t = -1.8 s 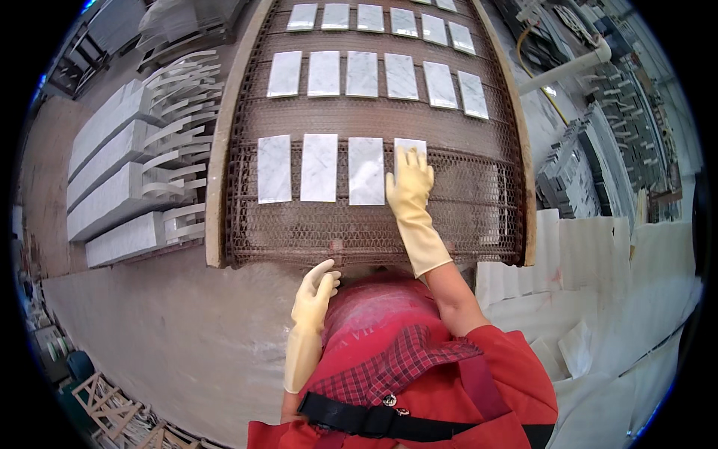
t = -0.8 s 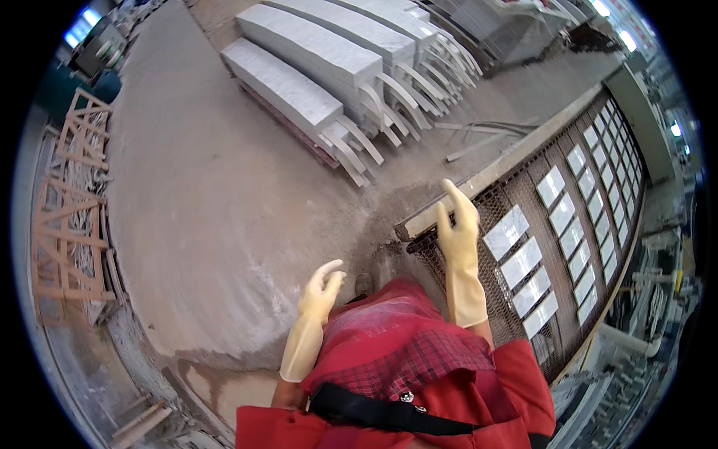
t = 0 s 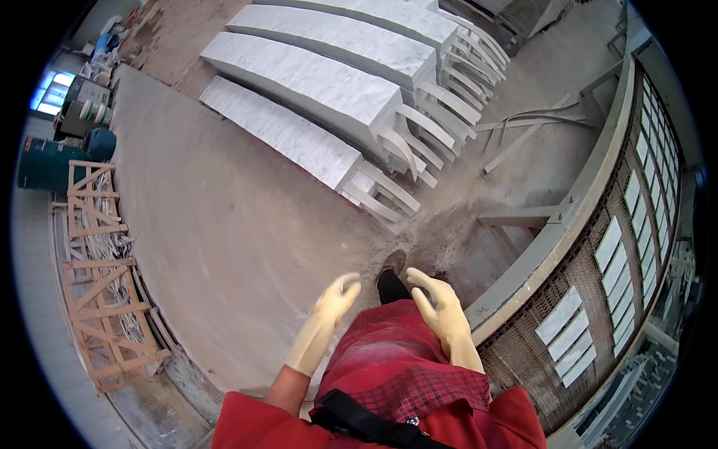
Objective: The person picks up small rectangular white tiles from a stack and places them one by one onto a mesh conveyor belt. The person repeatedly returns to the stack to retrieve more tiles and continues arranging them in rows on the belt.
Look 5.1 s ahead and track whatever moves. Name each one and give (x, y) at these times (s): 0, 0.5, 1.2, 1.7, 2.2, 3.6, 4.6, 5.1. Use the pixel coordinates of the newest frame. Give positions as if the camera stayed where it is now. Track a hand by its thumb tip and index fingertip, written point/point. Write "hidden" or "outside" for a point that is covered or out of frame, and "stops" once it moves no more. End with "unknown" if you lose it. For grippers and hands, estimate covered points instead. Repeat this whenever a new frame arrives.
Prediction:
stack of white marble tiles: hidden (352, 174) (343, 172) (354, 173) (354, 203) (405, 407) (519, 439) (540, 420)
left hand: (358, 285)/(352, 274) (358, 179)/(352, 156) (361, 177)/(367, 161) (356, 187)/(346, 153) (357, 198)/(344, 184) (379, 409)/(410, 375) (523, 448)/(530, 412) (545, 427)/(553, 395)
right hand: (415, 291)/(413, 272) (388, 283)/(389, 270) (364, 271)/(365, 264) (365, 266)/(367, 259) (379, 265)/(381, 258) (436, 413)/(429, 401) (611, 350)/(604, 348) (552, 427)/(541, 410)

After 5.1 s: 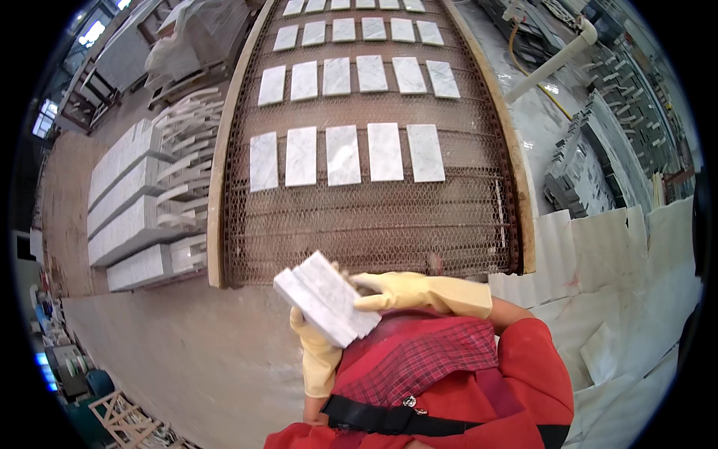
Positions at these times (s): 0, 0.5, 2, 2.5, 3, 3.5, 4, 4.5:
stack of white marble tiles: (325, 299) (331, 290) (339, 296) (311, 321) (284, 349) (272, 353) (285, 352) (310, 332)
white marble tile: hidden (366, 256) (458, 153) stops
white marble tile: hidden hidden hidden (340, 269) (271, 253) (267, 249) stops
white marble tile: hidden hidden hidden (347, 265) (279, 251) (289, 247) (308, 246) (302, 249)
left hand: (288, 305)/(323, 263) (308, 292)/(331, 264) (317, 297)/(342, 277) (288, 321)/(306, 300) (266, 355)/(278, 331) (255, 358)/(266, 335) (264, 357)/(278, 334) (288, 338)/(312, 302)
right hand: (359, 293)/(352, 284) (377, 267)/(375, 263) (353, 297)/(348, 293) (339, 273)/(341, 273) (271, 248)/(278, 251) (287, 245)/(292, 244) (314, 247)/(317, 240) (318, 339)/(326, 326)

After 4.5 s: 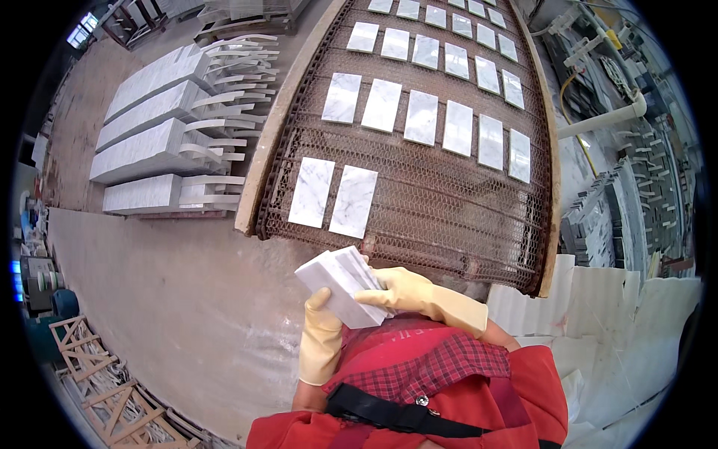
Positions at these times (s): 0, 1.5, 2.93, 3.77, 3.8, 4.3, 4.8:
stack of white marble tiles: (342, 288) (370, 300) (398, 280) (409, 263) (406, 262) (384, 276) (382, 281)
white marble tile: hidden (400, 207) (444, 215) stops
white marble tile: hidden hidden hidden (422, 285) (422, 286) (447, 273) (475, 213)
left hand: (319, 288)/(348, 258) (351, 292)/(369, 273) (387, 272)/(392, 257) (398, 248)/(406, 244) (398, 248)/(407, 243) (368, 262)/(385, 252) (364, 268)/(382, 259)
right hand: (356, 296)/(360, 287) (401, 204)/(398, 213) (416, 278)/(416, 273) (429, 252)/(419, 248) (428, 253)/(418, 248) (464, 256)/(457, 235) (483, 247)/(472, 240)

